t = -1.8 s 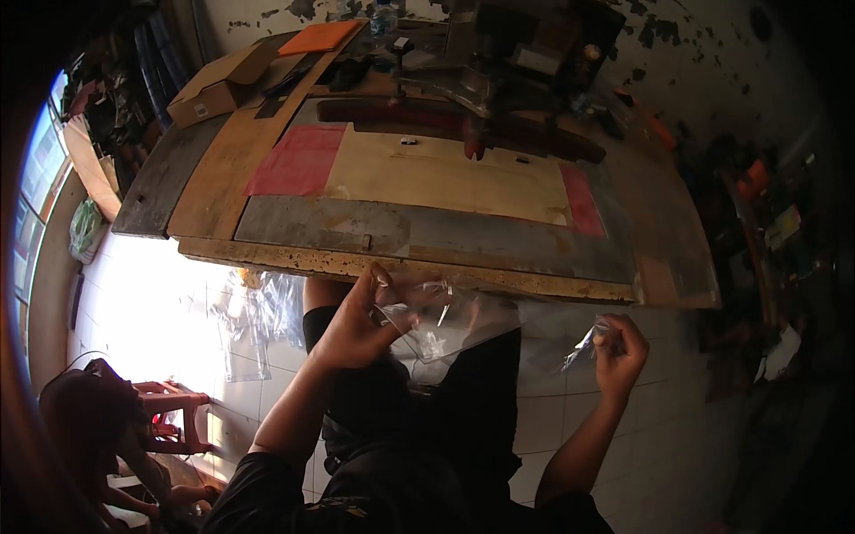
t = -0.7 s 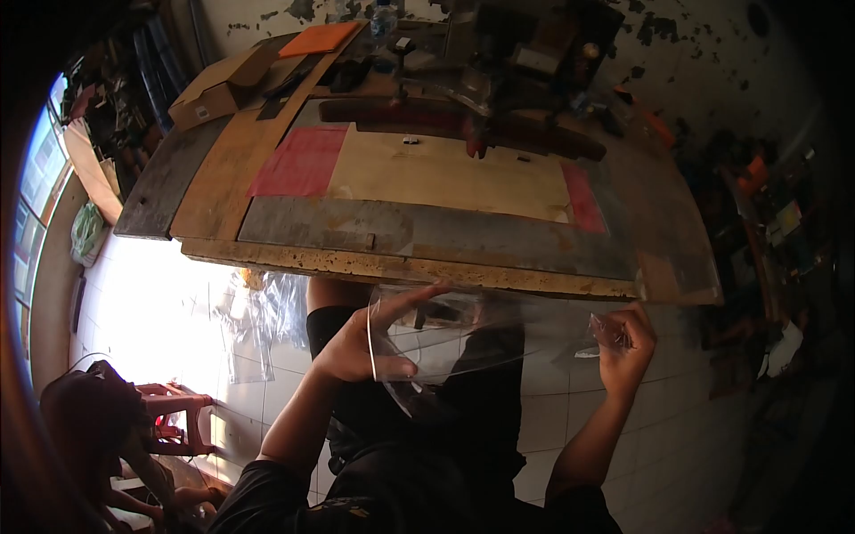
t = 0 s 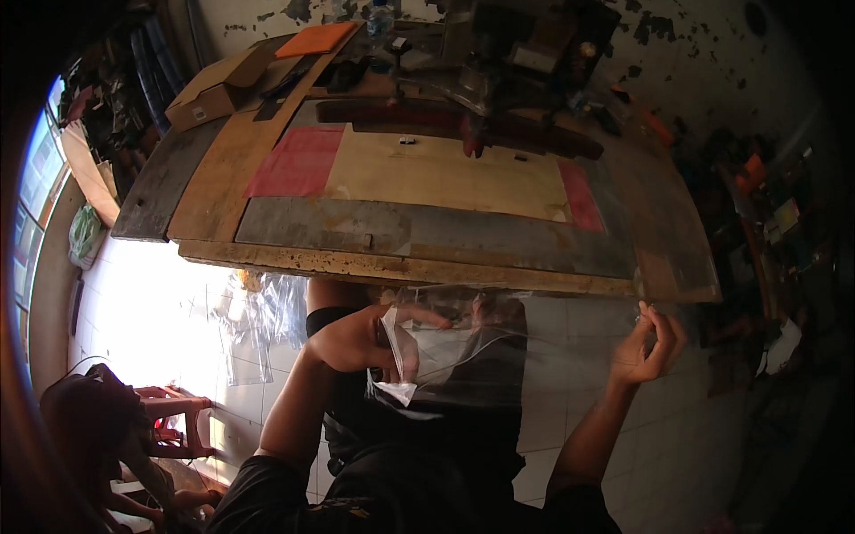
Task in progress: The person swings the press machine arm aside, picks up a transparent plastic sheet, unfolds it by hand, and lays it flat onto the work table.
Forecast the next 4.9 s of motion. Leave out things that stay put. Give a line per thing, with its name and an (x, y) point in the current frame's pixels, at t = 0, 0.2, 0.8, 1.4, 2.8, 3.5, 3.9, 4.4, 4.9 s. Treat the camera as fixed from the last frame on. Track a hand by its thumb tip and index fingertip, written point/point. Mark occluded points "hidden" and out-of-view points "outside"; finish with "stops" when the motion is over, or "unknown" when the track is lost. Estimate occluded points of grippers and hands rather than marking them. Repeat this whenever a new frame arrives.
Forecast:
transparent plastic sheet: (497, 354) (507, 356) (507, 342) (515, 348) (437, 364) (473, 357) (464, 367) (486, 354) (490, 348)
left hand: (414, 362)/(441, 315) (401, 382)/(450, 337) (432, 355)/(450, 290) (415, 361)/(449, 300) (414, 320)/(441, 327) (470, 358)/(483, 345) (470, 356)/(478, 342) (463, 348)/(461, 298) (415, 324)/(404, 275)
right hand: (644, 301)/(651, 303) (665, 300)/(670, 304) (634, 291)/(645, 289) (680, 292)/(685, 290) (490, 357)/(495, 339) (503, 371)/(523, 322) (472, 364)/(484, 324) (516, 335)/(522, 317) (563, 314)/(565, 308)

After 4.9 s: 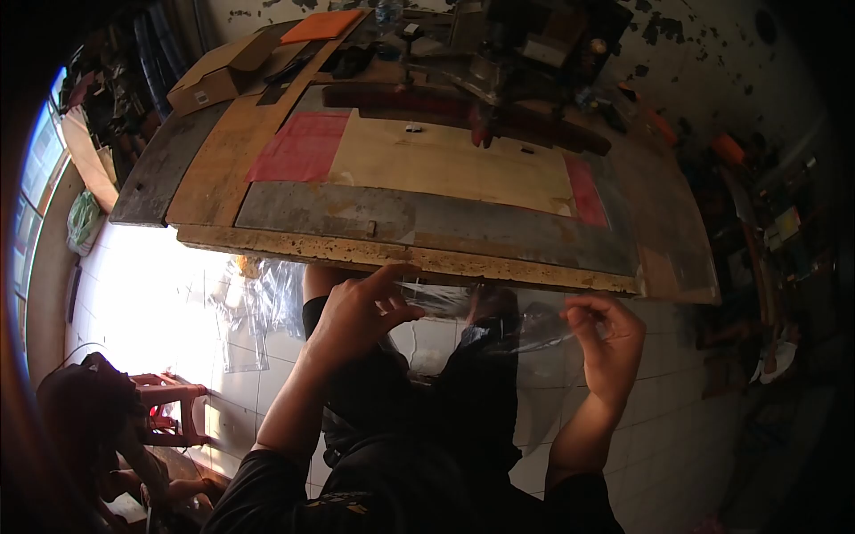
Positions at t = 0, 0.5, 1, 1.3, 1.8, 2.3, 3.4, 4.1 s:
transparent plastic sheet: (494, 340) (491, 307) (475, 264) (474, 256) (474, 257) (473, 262) (473, 263) (480, 265)
left hand: (418, 314)/(408, 264) (398, 251)/(388, 235) (406, 202)/(405, 180) (402, 203)/(408, 178) (404, 208)/(402, 184) (405, 214)/(402, 187) (400, 211)/(403, 183) (396, 208)/(397, 182)
right hand: (570, 309)/(571, 303) (596, 248)/(589, 250) (566, 221)/(563, 225) (569, 221)/(564, 225) (569, 220)/(564, 215) (569, 223)/(562, 213) (571, 223)/(564, 216) (587, 250)/(582, 225)

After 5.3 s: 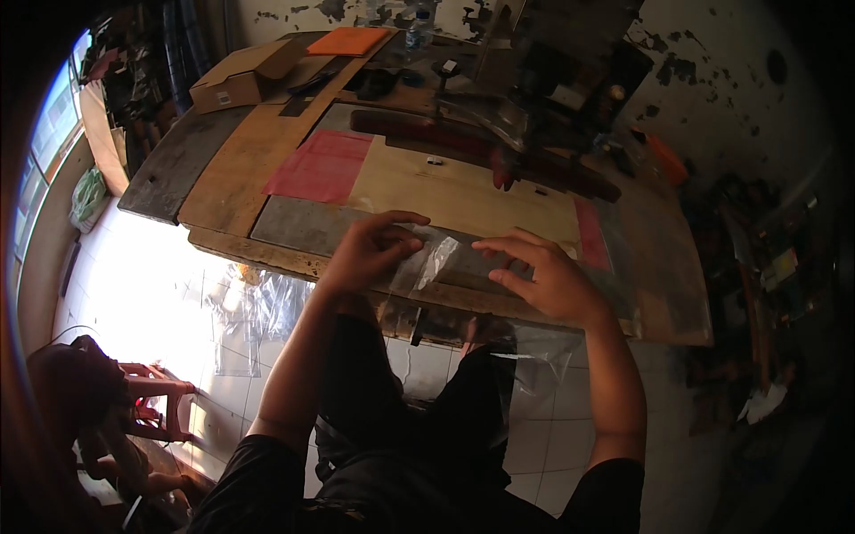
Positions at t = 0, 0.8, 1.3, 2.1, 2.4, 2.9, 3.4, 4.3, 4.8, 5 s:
transparent plastic sheet: (481, 307) (485, 300) (493, 300) (495, 303) (496, 304) (486, 282) (488, 257) (492, 250) (490, 237) (486, 236)
left hand: (418, 246)/(423, 220) (413, 239)/(416, 216) (416, 242)/(419, 219) (415, 242)/(418, 219) (415, 240)/(418, 217) (417, 211)/(413, 183) (419, 196)/(425, 191) (431, 228)/(428, 182) stops
right hand: (494, 280)/(484, 247) (581, 310)/(583, 311) (586, 297)/(587, 298) (590, 291)/(608, 294) (594, 292)/(610, 285) (576, 233)/(586, 228) (557, 218)/(555, 216) (546, 239)/(553, 215) stops

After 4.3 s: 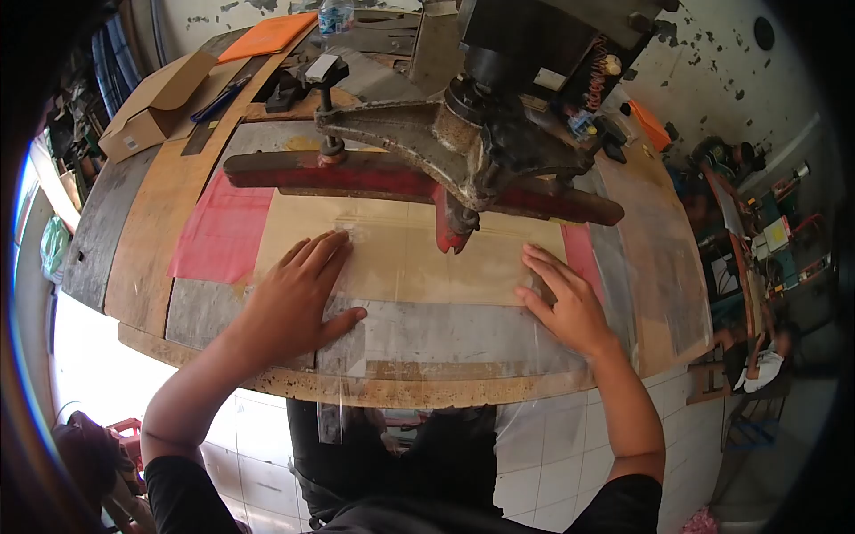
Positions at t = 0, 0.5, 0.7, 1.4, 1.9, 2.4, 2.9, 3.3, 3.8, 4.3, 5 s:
transparent plastic sheet: (448, 327) (442, 308) (436, 306) (412, 305) (412, 306) (426, 320) (437, 353) (441, 360) (442, 358) (446, 353) (444, 349)
left hand: (358, 312)/(346, 242) (357, 303)/(347, 235) (356, 304)/(345, 236) (356, 301)/(339, 242) (356, 303)/(339, 243) (351, 308)/(339, 247) (348, 318)/(336, 263) (349, 318)/(335, 268) (347, 320)/(335, 269) (349, 316)/(336, 264) (351, 309)/(338, 247)

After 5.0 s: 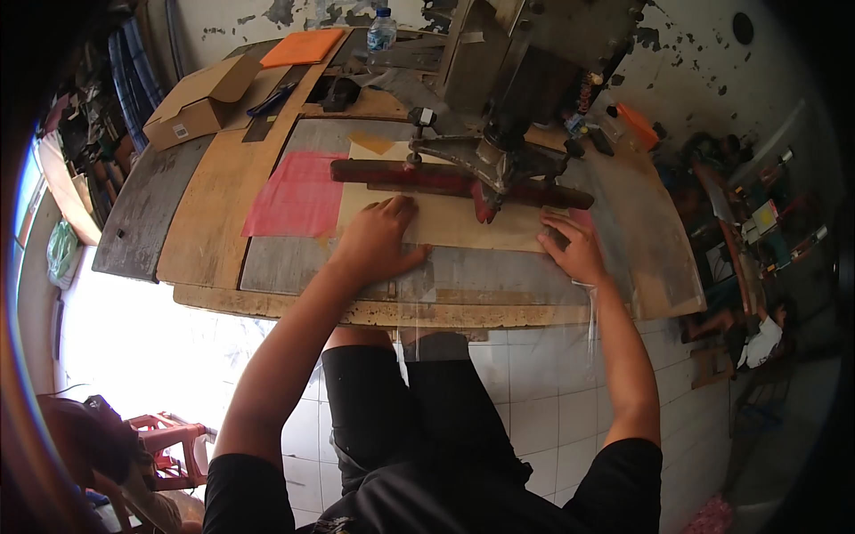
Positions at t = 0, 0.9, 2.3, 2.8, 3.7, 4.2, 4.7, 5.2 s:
left hand: (425, 248)/(413, 206) (423, 249)/(415, 209) (351, 272)/(349, 262) stops
right hand: (542, 237)/(546, 219) (545, 236)/(549, 217) (620, 319)/(624, 293) stops

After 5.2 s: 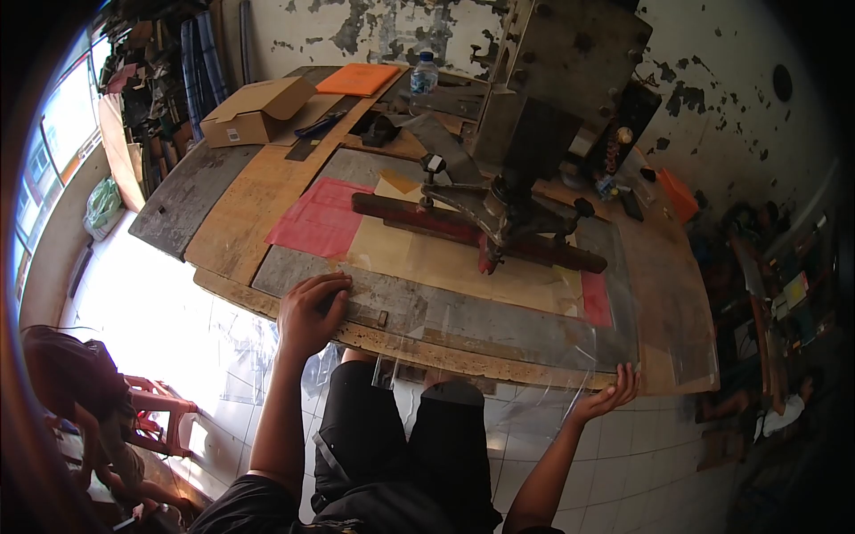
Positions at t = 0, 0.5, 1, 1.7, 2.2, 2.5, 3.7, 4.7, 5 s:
right hand: (616, 387)/(622, 365) (616, 387)/(622, 365) (616, 387)/(622, 365) (614, 390)/(623, 367) (614, 392)/(623, 368) (614, 392)/(624, 368) (616, 387)/(621, 367) (590, 313)/(588, 306) (583, 282)/(579, 298)

